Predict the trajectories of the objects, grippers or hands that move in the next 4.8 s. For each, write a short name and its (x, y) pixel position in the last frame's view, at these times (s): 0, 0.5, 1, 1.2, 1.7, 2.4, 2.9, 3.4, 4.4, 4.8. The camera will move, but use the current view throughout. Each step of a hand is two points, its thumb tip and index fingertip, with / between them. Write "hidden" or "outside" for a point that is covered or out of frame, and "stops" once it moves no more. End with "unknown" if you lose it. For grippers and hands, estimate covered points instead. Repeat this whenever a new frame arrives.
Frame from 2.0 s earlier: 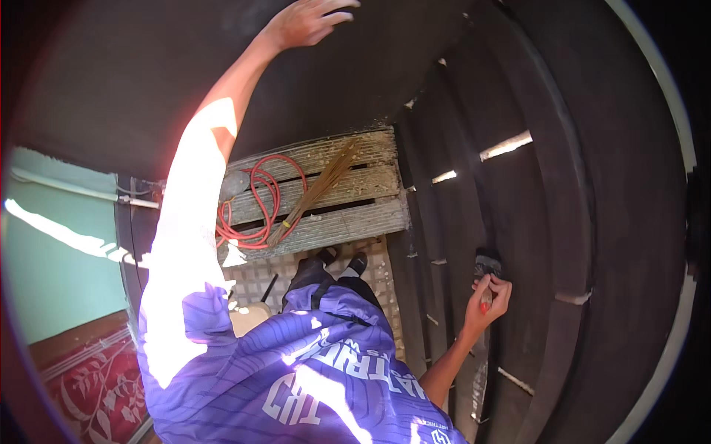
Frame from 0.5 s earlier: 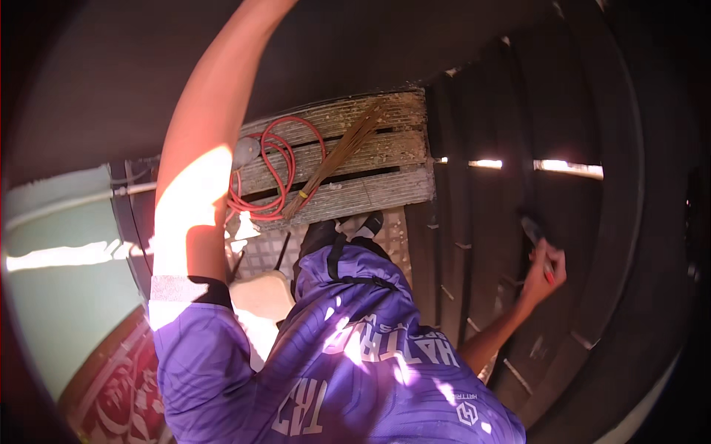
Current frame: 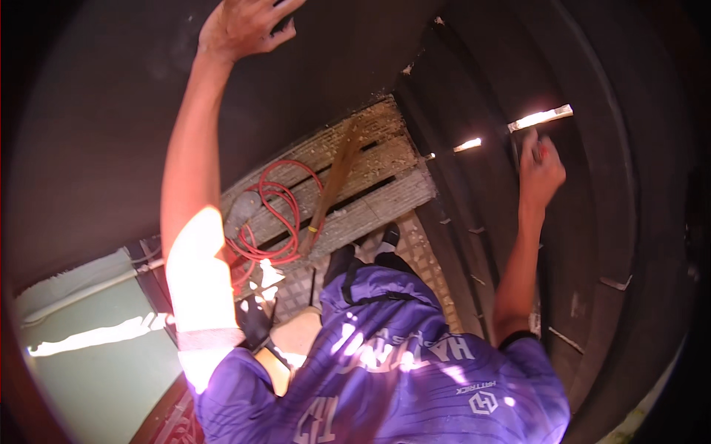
paintbrush with red-tipped handle: (534, 147) (450, 38) (525, 232) (521, 250) (411, 92) (471, 318) (370, 389) (358, 399) (351, 409) outside
left hand: (293, 19)/outside (302, 16)/outside (294, 18)/(306, 2) (296, 16)/outside (304, 21)/(316, 4) outside (418, 302)/(426, 303) (447, 306)/(456, 295) (453, 391)/(454, 393) (443, 406)/(444, 405)
right hand: (534, 134)/(537, 149) (443, 43)/(448, 47) (525, 231)/(528, 229) (515, 252)/(519, 249) (415, 107)/(423, 102) (456, 293)/(459, 300) (369, 375)/(369, 378) (364, 394)/(359, 393) (346, 417)/(342, 409) outside

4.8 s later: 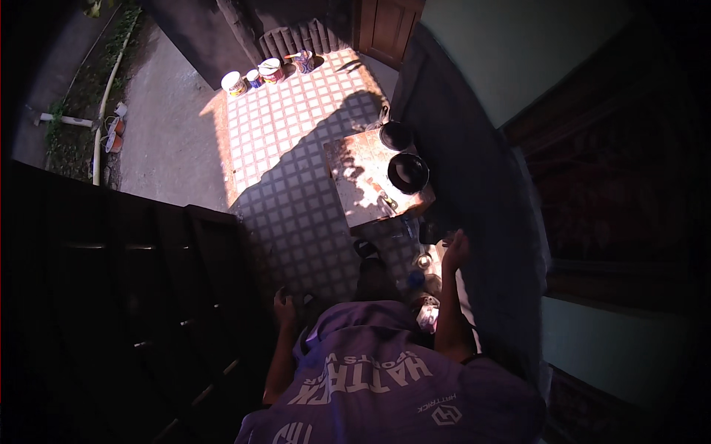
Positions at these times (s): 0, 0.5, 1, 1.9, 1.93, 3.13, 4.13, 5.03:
paintbrush with red-tipped handle: (441, 238) (403, 182) (415, 182) (407, 173) (409, 172) (269, 319) outside outside
left hand: (288, 297)/(284, 288) (307, 335)/(301, 324) (311, 333)/(305, 322) (319, 322)/(313, 312) (319, 319)/(313, 309) (355, 382)/(350, 384) (393, 399)/(395, 398) (431, 421)/(432, 420)
right hand: (460, 231)/(452, 235) (407, 177)/(405, 183) (424, 176)/(421, 182) (402, 167)/(406, 168) (405, 166)/(407, 167) (280, 317)/(278, 313) outside/(309, 443) outside

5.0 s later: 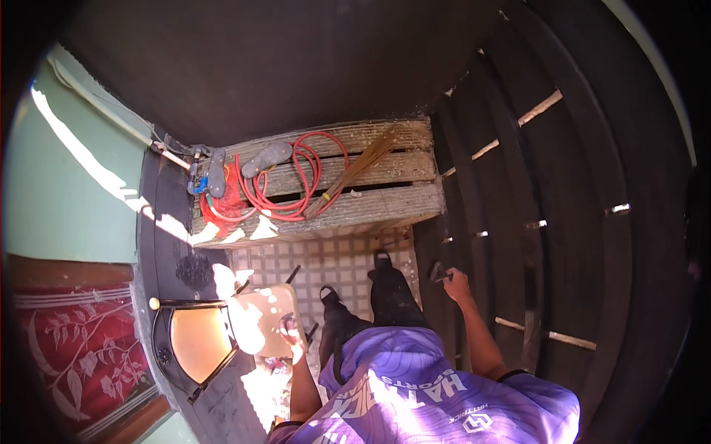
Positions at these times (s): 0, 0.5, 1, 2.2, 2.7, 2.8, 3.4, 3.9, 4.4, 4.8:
paintbrush with red-tipped handle: (442, 275) (442, 165) (438, 156) (432, 196) (428, 298) (425, 312) (424, 375) (434, 414) outside (464, 416)
left hand: (288, 322)/(286, 315) (317, 345)/(319, 342) (345, 313)/(343, 314) (300, 290)/(300, 284) (285, 269)/(289, 266) (288, 266)/(294, 263) (335, 262)/(339, 258) (324, 310)/(327, 306) (275, 339)/(289, 342) (325, 327)/(326, 319)
right hand: (447, 278)/(449, 273) (441, 164)/(444, 165) (434, 153)/(440, 155) (434, 194)/(438, 200) (433, 303)/(432, 301) (431, 316)/(430, 313) (426, 385)/(420, 382) (425, 422)/(421, 418) outside (457, 426)/(444, 426)

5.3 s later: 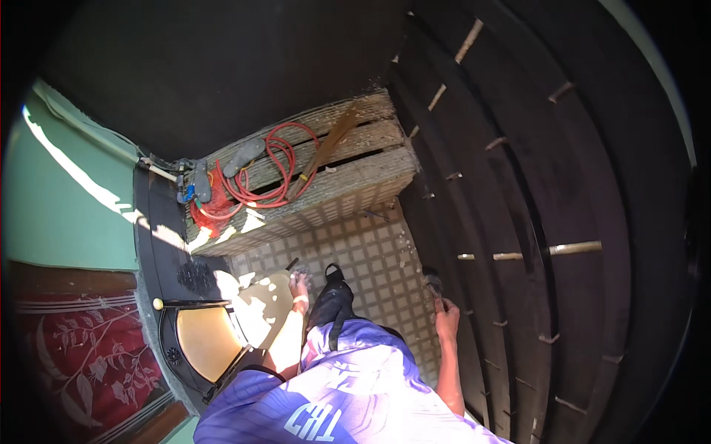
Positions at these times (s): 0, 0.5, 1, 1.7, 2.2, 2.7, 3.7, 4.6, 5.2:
paintbrush with red-tipped handle: (435, 289) (425, 212) (404, 120) (401, 119) (403, 108) (389, 98) (405, 124) (399, 110) (380, 114)
left hand: (301, 274)/(301, 269) (291, 279)/(290, 274) (331, 310)/(330, 309) (356, 300)/(352, 299) (364, 301)/(359, 300) (366, 304)/(360, 302) (373, 305)/(369, 304) (370, 304)/(365, 303) (362, 319)/(357, 318)
right hand: (440, 299)/(436, 300) (430, 217)/(430, 212) (405, 123)/(405, 124) (402, 120)/(401, 116) (401, 108)/(401, 107) (390, 103)/(392, 103) (404, 123)/(404, 122) (400, 114)/(402, 114) (384, 114)/(387, 113)

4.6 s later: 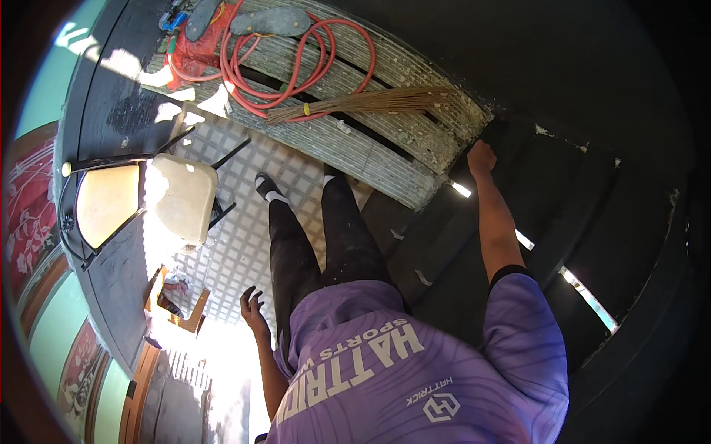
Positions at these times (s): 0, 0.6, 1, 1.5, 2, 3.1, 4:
paintbrush with red-tipped handle: (478, 147) (457, 142) (369, 231) (311, 308) (311, 367) (340, 423) (369, 343)
left hand: (254, 299)/(252, 288) (240, 297)/(239, 287) (200, 262)/(204, 259) (193, 188)/(199, 181) (264, 258)/(272, 248) (264, 301)/(277, 300) (306, 247)/(319, 238)
right hand: (473, 151)/(475, 152) (460, 150)/(464, 149) (374, 249)/(375, 247) (300, 319)/(309, 317) (301, 368)/(300, 363) (328, 418)/(340, 424) (351, 341)/(370, 347)

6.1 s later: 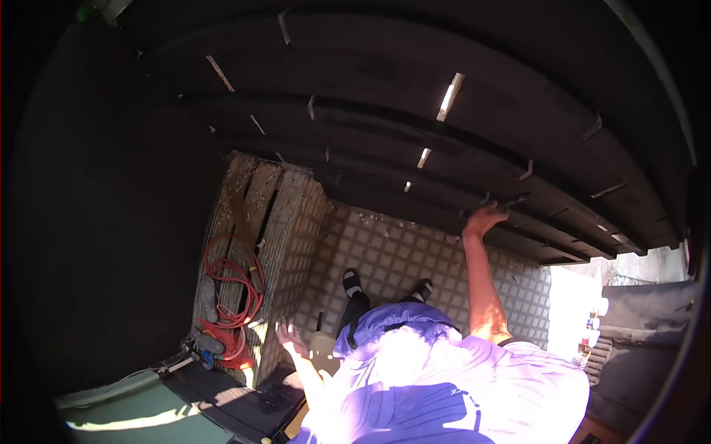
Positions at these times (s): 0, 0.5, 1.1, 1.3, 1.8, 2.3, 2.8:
paintbrush with red-tipped handle: (502, 204) (339, 140) (542, 260) (511, 280) (554, 205) (582, 222) (475, 204)
left hand: (277, 327)/(278, 319) (265, 303)/(270, 293) (268, 279)/(271, 274) (285, 252)/(286, 245) (363, 240)/(362, 228) (330, 298)/(329, 293) (322, 290)/(322, 285)
right hand: (488, 201)/(498, 205) (338, 156)/(344, 145) (538, 262)/(534, 263) (508, 283)/(500, 280) (547, 214)/(554, 203) (570, 226)/(576, 219) (481, 219)/(488, 204)

